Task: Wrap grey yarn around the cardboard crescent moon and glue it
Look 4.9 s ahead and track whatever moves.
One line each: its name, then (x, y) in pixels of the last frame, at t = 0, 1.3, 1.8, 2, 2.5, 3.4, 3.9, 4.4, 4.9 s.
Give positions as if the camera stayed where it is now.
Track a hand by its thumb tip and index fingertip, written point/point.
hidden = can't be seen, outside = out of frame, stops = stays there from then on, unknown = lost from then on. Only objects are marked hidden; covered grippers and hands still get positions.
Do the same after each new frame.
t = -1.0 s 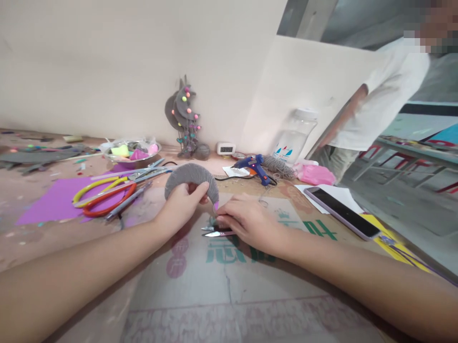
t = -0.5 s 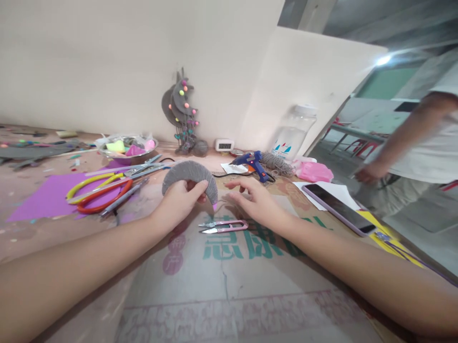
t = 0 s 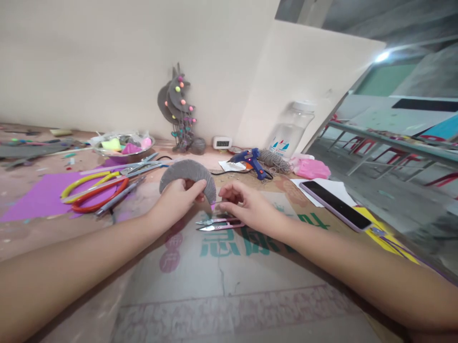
grey yarn-wrapped crescent moon: (188, 170) (202, 167) (205, 164) (203, 167) (199, 165) stops
grey yarn strand: (217, 203) (228, 191) (229, 186) (227, 187) (227, 186) (223, 197) (222, 199) (223, 195) (223, 194)
left hand: (207, 180)/(203, 199) (217, 189)/(208, 194) (214, 186)/(214, 193) (215, 189)/(221, 182) (220, 203)/(220, 179) (217, 202)/(219, 182) (220, 207)/(222, 185) (212, 190)/(216, 185) (213, 191)/(219, 186)
right hand: (220, 205)/(221, 199) (226, 186)/(230, 196) (228, 184)/(228, 193) (227, 185)/(229, 194) (231, 185)/(226, 189) (225, 197)/(226, 203) (221, 198)/(224, 203) (225, 192)/(225, 200) (224, 194)/(223, 195)

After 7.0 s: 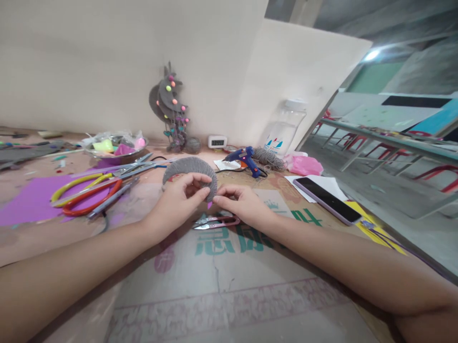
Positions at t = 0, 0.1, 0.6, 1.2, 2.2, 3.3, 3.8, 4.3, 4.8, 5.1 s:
grey yarn strand: (215, 199) (213, 198) (220, 196) (218, 195) (217, 195) (214, 200) (217, 193) (217, 194) (213, 199) (215, 189)
right hand: (213, 200)/(213, 204) (213, 198)/(212, 203) (228, 177)/(230, 182) (228, 179)/(226, 184) (222, 187)/(221, 190) (213, 199)/(213, 202) (217, 191)/(214, 200) (220, 186)/(218, 195) (213, 198)/(212, 202) (216, 189)/(212, 193)

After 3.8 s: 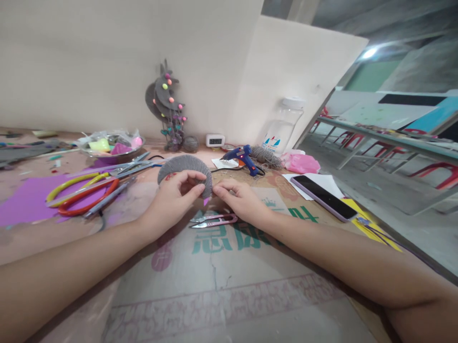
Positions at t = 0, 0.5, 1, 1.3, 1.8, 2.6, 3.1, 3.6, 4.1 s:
grey yarn-wrapped crescent moon: (186, 163) (185, 163) (188, 163) (185, 162) (193, 165) (191, 173) (197, 157) (200, 173) (194, 164)
grey yarn strand: (214, 191) (215, 193) (210, 197) (212, 188) (213, 191) (212, 193) (223, 192) (214, 197) (224, 198)
left hand: (204, 186)/(205, 181) (203, 186)/(204, 180) (206, 187)/(206, 182) (204, 183)/(203, 179) (208, 190)/(204, 188) (210, 190)/(217, 189) (201, 178)/(207, 182) (206, 178)/(202, 192) (202, 178)/(199, 191)
right hand: (214, 189)/(211, 198) (217, 184)/(216, 194) (211, 197)/(209, 200) (213, 188)/(209, 192) (215, 190)/(215, 196) (213, 193)/(204, 180) (231, 169)/(224, 174) (214, 194)/(217, 199) (232, 170)/(235, 176)

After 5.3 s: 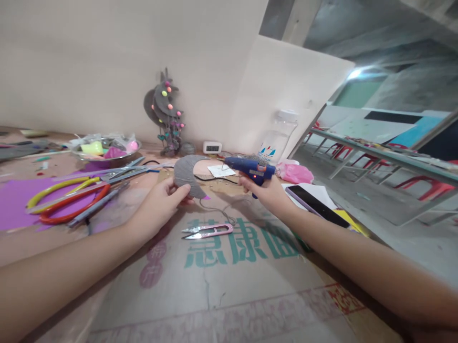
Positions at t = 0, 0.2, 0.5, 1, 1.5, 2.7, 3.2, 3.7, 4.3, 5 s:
grey yarn-wrapped crescent moon: (185, 170) (182, 171) (179, 170) (180, 170) (180, 170) (182, 169) (180, 169) (180, 169) (181, 170) (190, 180)
blue hot glue gun: (252, 169) (247, 196) (240, 205) (239, 204) (238, 205) (239, 201) (240, 202) (245, 185) (236, 163) (240, 164)
grey yarn strand: (213, 209) (213, 209) (213, 209) (213, 209) (213, 209) (213, 209) (213, 209) (213, 209) (213, 209) (205, 216)
right hand: (241, 178)/(241, 178) (237, 204)/(240, 202) (232, 215)/(239, 213) (231, 214)/(238, 212) (230, 215)/(239, 213) (231, 211)/(238, 208) (233, 212)/(242, 210) (241, 190)/(240, 188) (234, 166)/(240, 164) (206, 221)/(209, 221)

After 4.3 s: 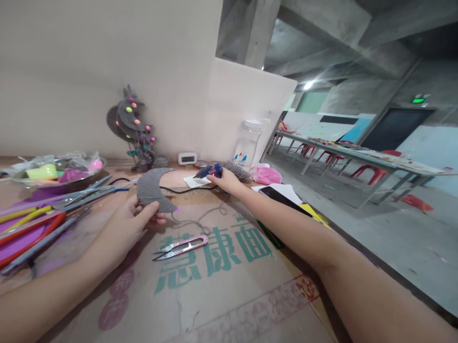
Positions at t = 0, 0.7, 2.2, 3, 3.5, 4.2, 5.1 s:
grey yarn-wrapped crescent moon: (149, 186) (160, 195) (161, 193) (166, 193) (175, 193) (168, 189) (184, 190)
grey yarn strand: (188, 221) (179, 229) (191, 213) (183, 204) (177, 211) (180, 221) (182, 221)
left hand: (164, 202)/(162, 202) (165, 202)/(167, 196) (176, 216)/(167, 207) (160, 205)/(168, 215) (172, 206)/(168, 190) (167, 203)/(166, 190) (179, 225)/(185, 210)
right hand: (209, 175)/(214, 171) (180, 234)/(184, 234) (193, 210)/(190, 217) (187, 201)/(185, 209) (174, 207)/(180, 216) (179, 220)/(181, 226) (182, 201)/(193, 210)

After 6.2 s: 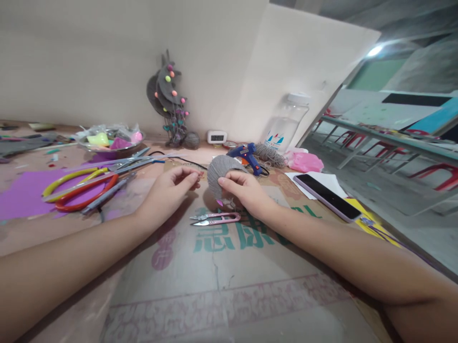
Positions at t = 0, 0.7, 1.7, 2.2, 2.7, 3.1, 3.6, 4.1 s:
grey yarn-wrapped crescent moon: (219, 169) (205, 164) (205, 164) (217, 168) stops
grey yarn strand: (203, 179) (207, 204) (212, 193) (211, 192) (215, 196) (213, 196) (205, 180) (205, 183)
left hand: (201, 173)/(201, 176) (203, 173)/(201, 184) (204, 173)/(200, 185) (211, 187)/(209, 172) (215, 199)/(217, 188) (214, 197)/(217, 188) (202, 179)/(201, 176) (206, 183)/(206, 177)
right hand: (218, 179)/(227, 191) (212, 192)/(210, 192) (217, 183)/(214, 193) (217, 179)/(224, 189) stops

